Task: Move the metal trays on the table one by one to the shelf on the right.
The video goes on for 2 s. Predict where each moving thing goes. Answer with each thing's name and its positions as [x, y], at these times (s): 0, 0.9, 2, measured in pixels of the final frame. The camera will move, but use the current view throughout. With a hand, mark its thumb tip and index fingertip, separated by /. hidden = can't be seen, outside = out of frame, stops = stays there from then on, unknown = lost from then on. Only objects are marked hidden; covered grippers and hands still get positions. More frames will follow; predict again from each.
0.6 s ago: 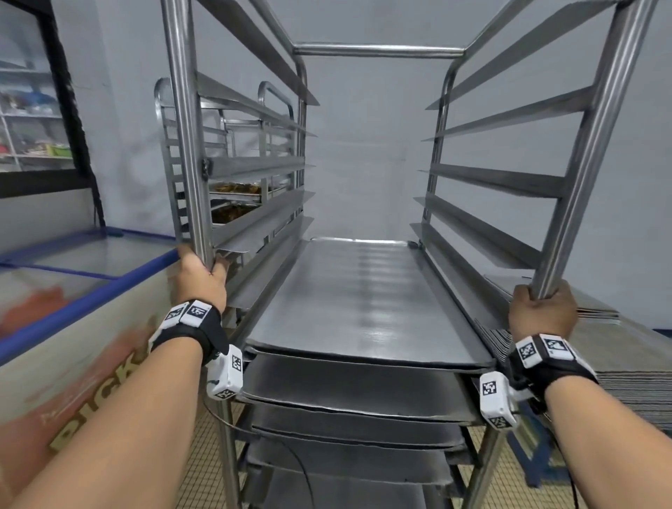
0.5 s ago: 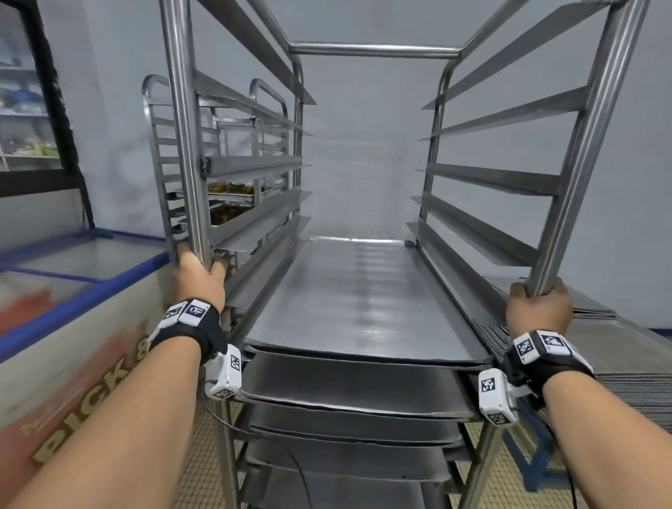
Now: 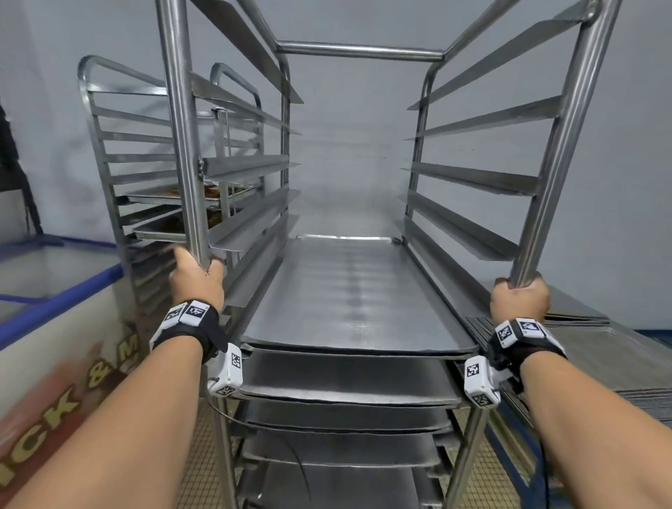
stainless steel tray rack trolley: [351, 276] [371, 230] [373, 211]
left hand: [211, 261]/[193, 262] [283, 219]/[271, 217] [311, 202]/[303, 201]
right hand: [506, 282]/[510, 283] [465, 237]/[469, 237] [443, 215]/[445, 216]

